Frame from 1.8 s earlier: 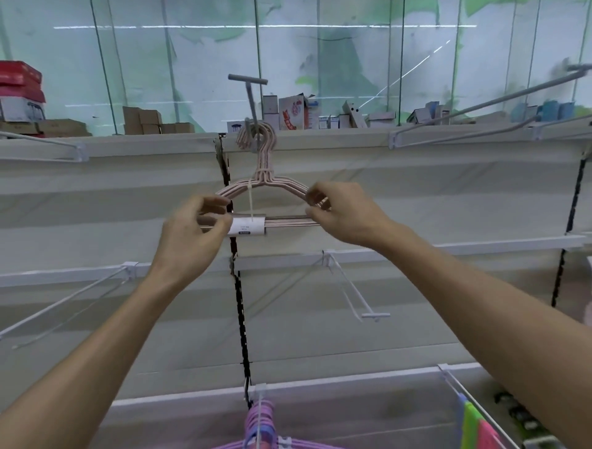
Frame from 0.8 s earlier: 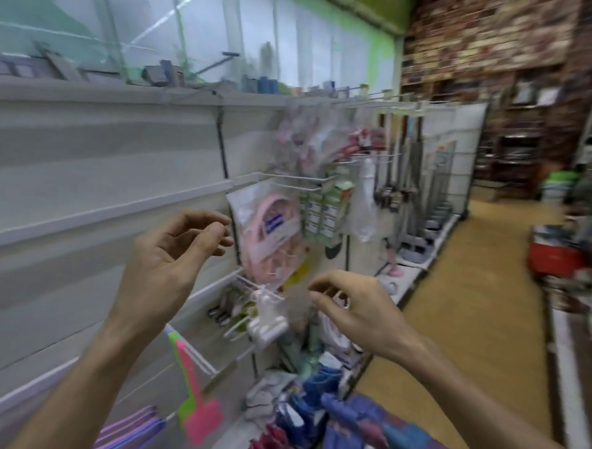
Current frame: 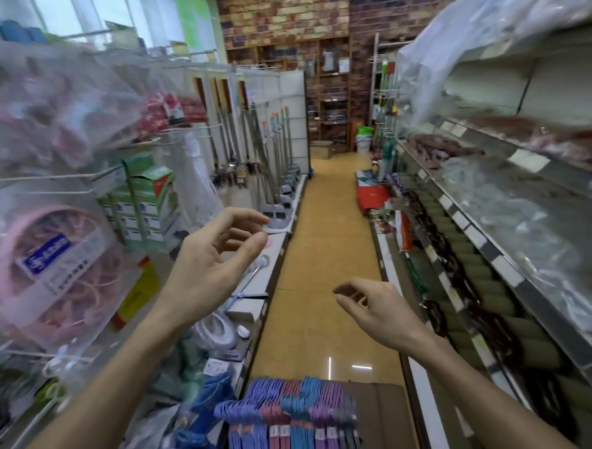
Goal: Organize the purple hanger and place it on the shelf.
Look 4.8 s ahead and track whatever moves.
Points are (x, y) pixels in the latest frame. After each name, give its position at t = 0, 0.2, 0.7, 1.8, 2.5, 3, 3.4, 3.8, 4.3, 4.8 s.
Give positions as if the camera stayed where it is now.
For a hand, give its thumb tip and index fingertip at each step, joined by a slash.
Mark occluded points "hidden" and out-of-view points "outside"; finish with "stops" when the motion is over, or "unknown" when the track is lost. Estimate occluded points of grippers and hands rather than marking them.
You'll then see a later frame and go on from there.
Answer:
gray hanger bundle: (348, 418) (348, 418) (348, 418) (348, 418) (352, 441) (350, 435) (350, 432) (359, 427) (364, 419) (356, 412)
left hand: (264, 236)/(268, 223) (288, 247)/(292, 234) (331, 324)/(334, 316) (341, 419)/(344, 411) (345, 421)/(353, 411) (348, 415)/(358, 411) (349, 414)/(357, 411) (348, 405)/(351, 398) (346, 405)/(337, 394) (341, 396)/(341, 398)
right hand: (337, 295)/(332, 289) (347, 293)/(344, 289) (369, 357)/(366, 351) (363, 431)/(365, 424) (348, 448)/(359, 438) (337, 439)/(361, 429) (341, 440)/(362, 429) (355, 433)/(369, 427) (362, 432)/(370, 417) (361, 427)/(360, 414)

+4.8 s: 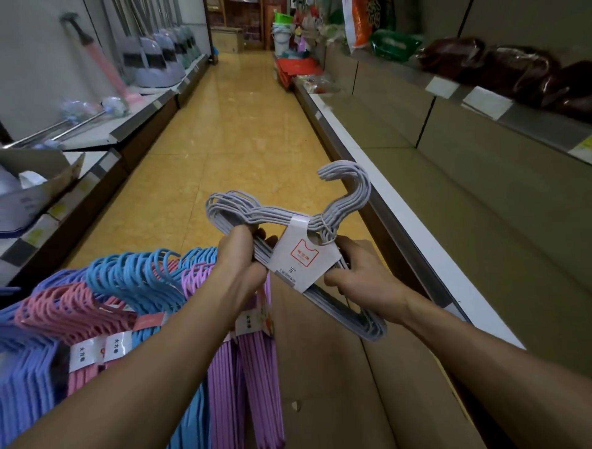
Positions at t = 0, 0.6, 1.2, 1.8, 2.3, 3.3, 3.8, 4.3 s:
gray hanger bundle: (305, 250) outside hidden hidden hidden hidden hidden hidden
left hand: (262, 225)/(262, 225) outside unknown
right hand: (321, 275)/(314, 249) outside unknown

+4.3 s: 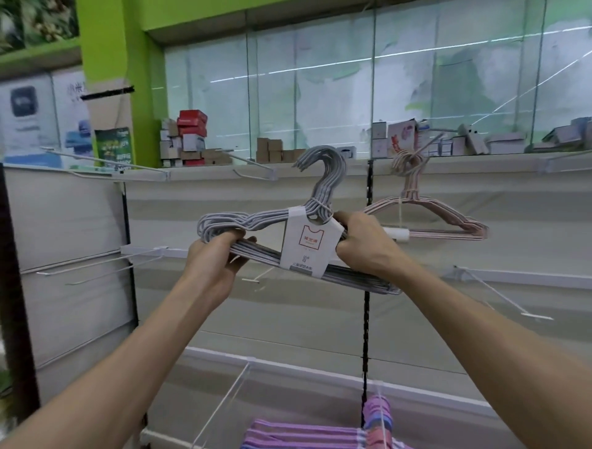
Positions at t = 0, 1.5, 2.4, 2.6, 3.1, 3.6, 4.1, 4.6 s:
gray hanger bundle: (309, 239) (303, 218) (306, 224) (302, 220) (293, 216) (293, 216) hidden hidden
left hand: (243, 237)/(241, 228) (233, 216)/(233, 209) (225, 220)/(214, 213) (209, 220)/(205, 216) (235, 226)/(241, 223) (493, 308)/(506, 305) unknown
right hand: (334, 237)/(323, 234) (282, 205)/(279, 206) (282, 217)/(284, 205) (280, 217)/(285, 201) (312, 258)/(316, 248) outside unknown

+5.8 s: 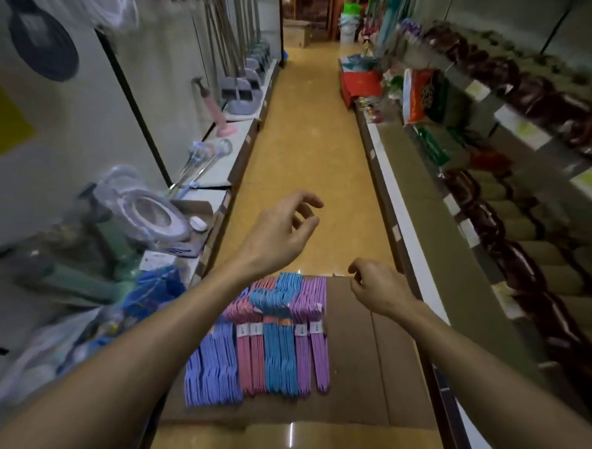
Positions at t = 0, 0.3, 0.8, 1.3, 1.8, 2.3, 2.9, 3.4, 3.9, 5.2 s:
purple hanger bundle: (310, 329) (310, 329) (310, 329) (309, 328) (317, 327) (327, 327) (346, 313) (336, 305) (331, 294) hidden
left hand: (318, 214)/(323, 203) (314, 277)/(316, 270) (304, 308)/(304, 299) (297, 312)/(298, 306) (308, 310)/(313, 299) (316, 313)/(325, 303) (317, 306)/(320, 299) (311, 281)/(310, 283) (289, 271)/(294, 280) unknown
right hand: (348, 275)/(348, 267) (338, 316)/(338, 316) (321, 345)/(325, 336) (292, 355)/(326, 339) (302, 352)/(335, 336) (319, 352)/(343, 337) (351, 345)/(361, 328) (344, 332)/(345, 327) (351, 318)/(349, 311) unknown

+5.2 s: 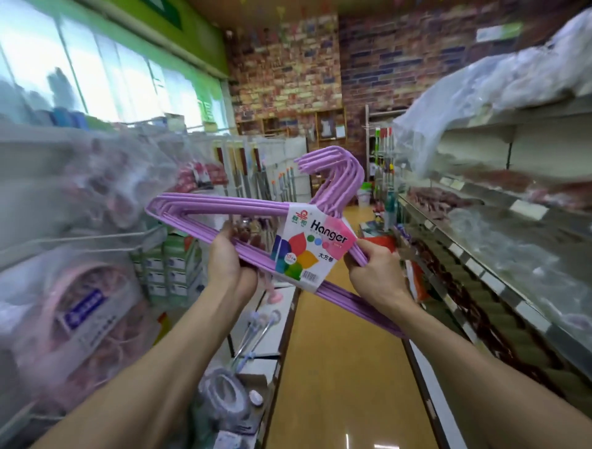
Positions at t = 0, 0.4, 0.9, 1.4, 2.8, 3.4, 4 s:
purple hanger bundle: (310, 245) (264, 266) outside hidden hidden hidden hidden
left hand: (237, 223)/(247, 230) (142, 248)/(145, 258) unknown
right hand: (346, 259)/(340, 249) (296, 272)/(288, 266) (104, 388)/(83, 381) unknown

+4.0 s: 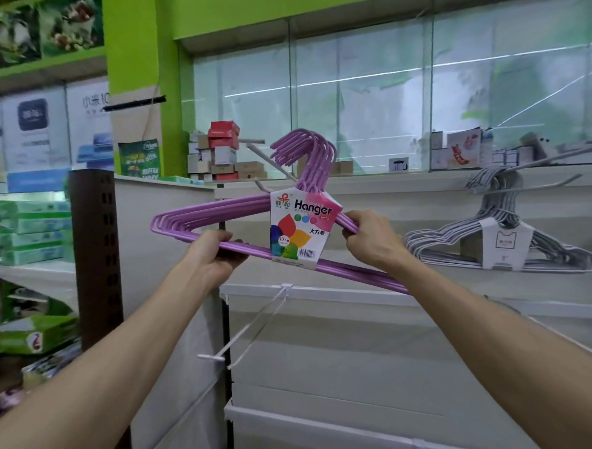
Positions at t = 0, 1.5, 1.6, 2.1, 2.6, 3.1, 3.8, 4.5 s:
purple hanger bundle: (302, 227) (287, 244) (286, 245) (282, 246) (288, 244) (290, 240) (297, 239) (324, 239)
left hand: (236, 239)/(237, 236) (236, 263)/(239, 270) (235, 263)/(242, 265) (252, 255)/(261, 254) (252, 240)/(255, 213) (256, 231)/(275, 213) (271, 235)/(276, 216) (369, 272)/(378, 252)
right hand: (352, 235)/(338, 231) (332, 247)/(333, 237) (331, 244)/(336, 229) (351, 266)/(356, 247) (343, 248)/(326, 214) (341, 245)/(311, 212) (345, 245)/(319, 213) (445, 319)/(431, 303)

